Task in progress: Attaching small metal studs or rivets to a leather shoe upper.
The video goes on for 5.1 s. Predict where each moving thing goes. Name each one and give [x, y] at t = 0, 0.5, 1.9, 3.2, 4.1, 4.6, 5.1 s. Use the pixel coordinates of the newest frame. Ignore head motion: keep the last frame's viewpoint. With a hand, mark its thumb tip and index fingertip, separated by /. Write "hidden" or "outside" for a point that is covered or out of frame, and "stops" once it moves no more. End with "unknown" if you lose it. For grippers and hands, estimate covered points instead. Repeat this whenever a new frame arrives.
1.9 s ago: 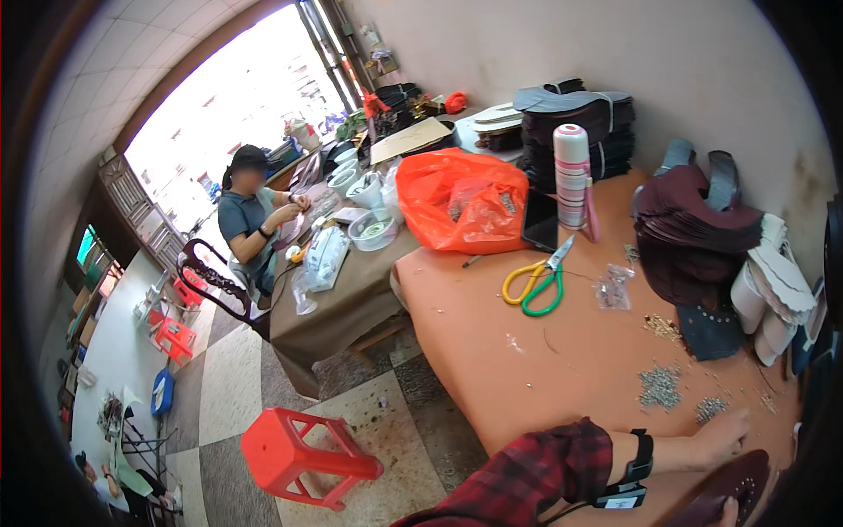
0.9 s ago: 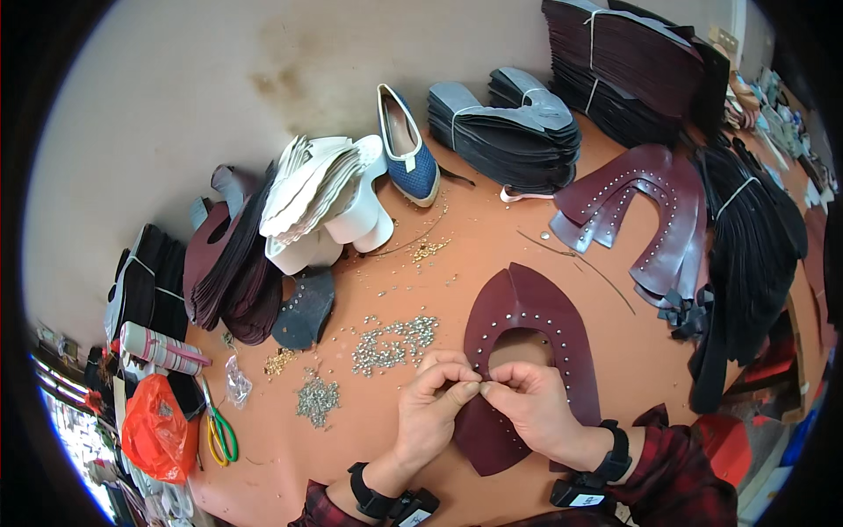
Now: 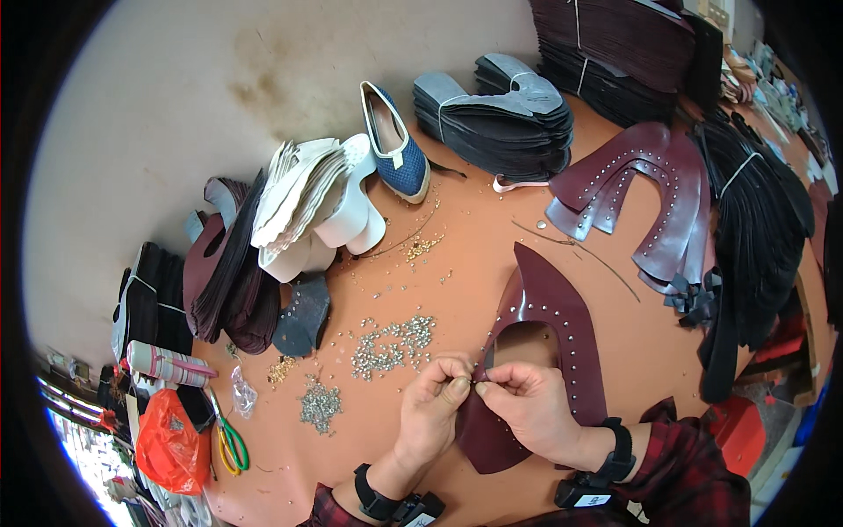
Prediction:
burgundy leather shoe upper: [539, 315] [542, 316] [544, 316] [532, 316] [500, 329] [506, 325] [507, 323]
pile of round silver stud caps: [394, 347] [394, 347] [394, 347] [394, 347] [395, 349] [418, 343] [416, 346]
left hand: [469, 384]/[467, 379] [470, 387]/[466, 384] [470, 385]/[466, 380] [461, 374]/[456, 372] [443, 416]/[426, 369] [408, 345]/[410, 338] [404, 337]/[399, 332]
right hand: [481, 387]/[477, 383] [480, 389]/[478, 386] [481, 387]/[481, 384] [489, 381]/[490, 382] [503, 381]/[504, 377] stops

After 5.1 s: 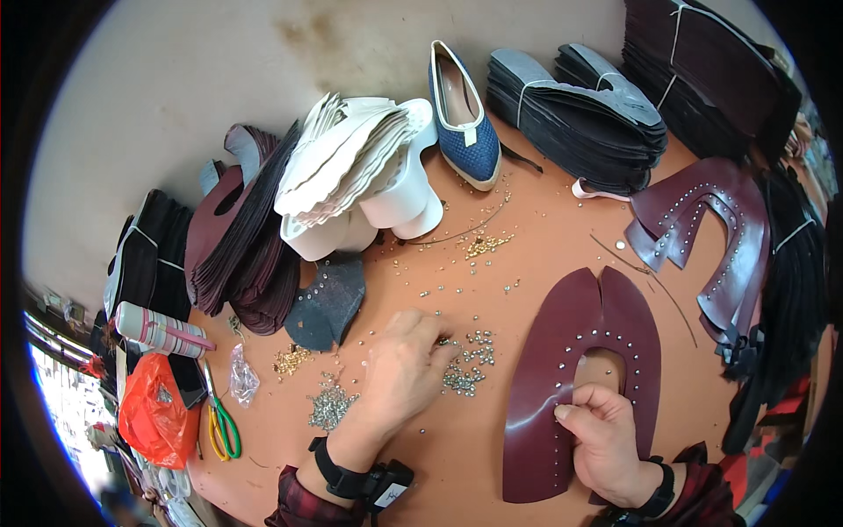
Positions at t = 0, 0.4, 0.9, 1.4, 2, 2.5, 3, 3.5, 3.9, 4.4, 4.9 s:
burgundy leather shoe upper: [574, 352] [572, 353] [575, 353] [571, 355] [569, 356] [565, 357] [568, 355] [580, 345] [601, 344] [603, 362] [601, 364]
pile of round silver stud caps: [464, 361] [469, 362] [460, 363] [447, 363] [437, 365] [436, 367] [445, 365] [454, 372] stops
left hand: [449, 347]/[444, 341] [457, 338]/[453, 334] [436, 369]/[437, 358] [427, 393]/[433, 364] [412, 409]/[423, 396] [411, 386]/[414, 380] [424, 382]/[428, 376] [445, 386]/[444, 383] [529, 415]/[529, 413] [526, 420]/[524, 420] [528, 421]/[523, 423]
right hand: [559, 412]/[567, 408] [558, 413]/[566, 409] [563, 410]/[563, 406] [567, 411]/[567, 405] [569, 411]/[571, 408] [568, 411]/[570, 407] [566, 411]/[568, 406] [552, 407]/[551, 403] [546, 413]/[545, 415] [544, 425]/[549, 423] [542, 427]/[545, 425]

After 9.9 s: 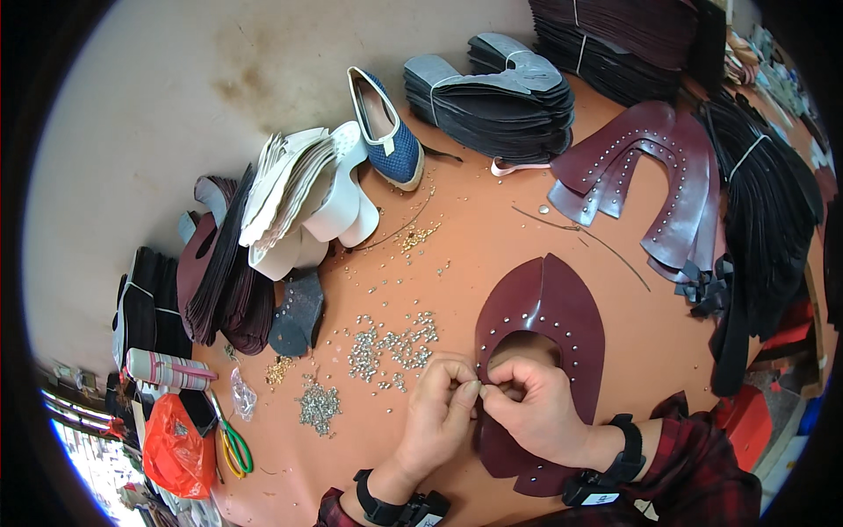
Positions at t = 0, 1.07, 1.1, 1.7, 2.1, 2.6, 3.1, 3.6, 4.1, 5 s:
burgundy leather shoe upper: [539, 324] [536, 326] [536, 326] [537, 329] [539, 334] [536, 329] [535, 325] [538, 324] [540, 327] [515, 344]
left hand: [473, 383]/[468, 382] [470, 387]/[466, 386] [469, 387]/[466, 386] [470, 391]/[467, 387] [472, 393]/[468, 391] [475, 387]/[471, 384] [472, 383]/[469, 382] [472, 385]/[469, 384] [473, 388]/[470, 385] [425, 369]/[426, 362]
right hand: [483, 389]/[488, 390] [484, 386]/[489, 389] [484, 388]/[489, 391] [485, 395]/[489, 389] [489, 396]/[491, 392] [489, 392]/[491, 388] [488, 384]/[487, 381] [488, 386]/[488, 388] [489, 389]/[491, 383] [502, 372]/[504, 371]

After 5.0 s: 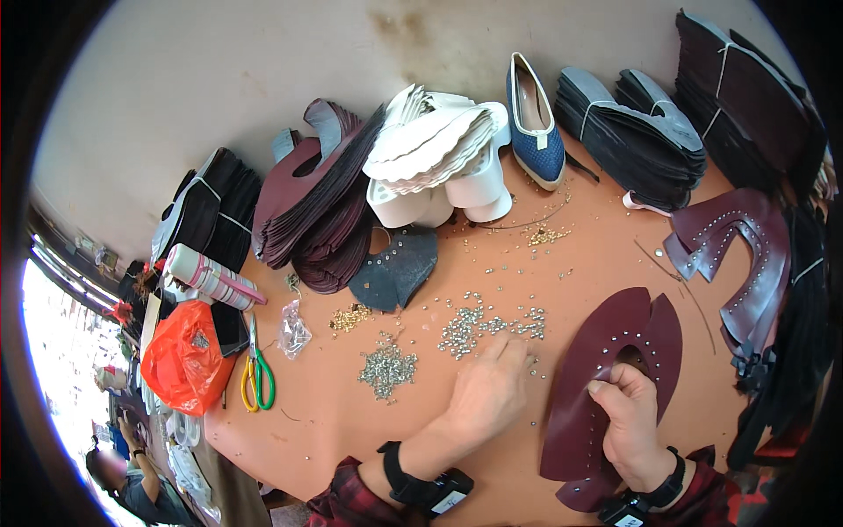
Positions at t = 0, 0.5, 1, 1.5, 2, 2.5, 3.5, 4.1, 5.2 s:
burgundy leather shoe upper: [607, 362] [604, 365] [606, 366] [600, 370] [600, 369] [607, 361] [625, 349] stops
left hand: [514, 363]/[518, 356] [450, 359]/[452, 353] [421, 392]/[403, 399] outside outside [475, 357]/[481, 349] [562, 397]/[561, 393] [559, 397]/[560, 395] [561, 391]/[558, 388]
right hand: [587, 386]/[590, 385] [595, 394]/[597, 389] [599, 394]/[591, 384] [601, 393]/[590, 375] [600, 395]/[589, 378] [592, 394]/[593, 390] [575, 396]/[574, 396] [575, 401]/[575, 404] [573, 398]/[573, 395]

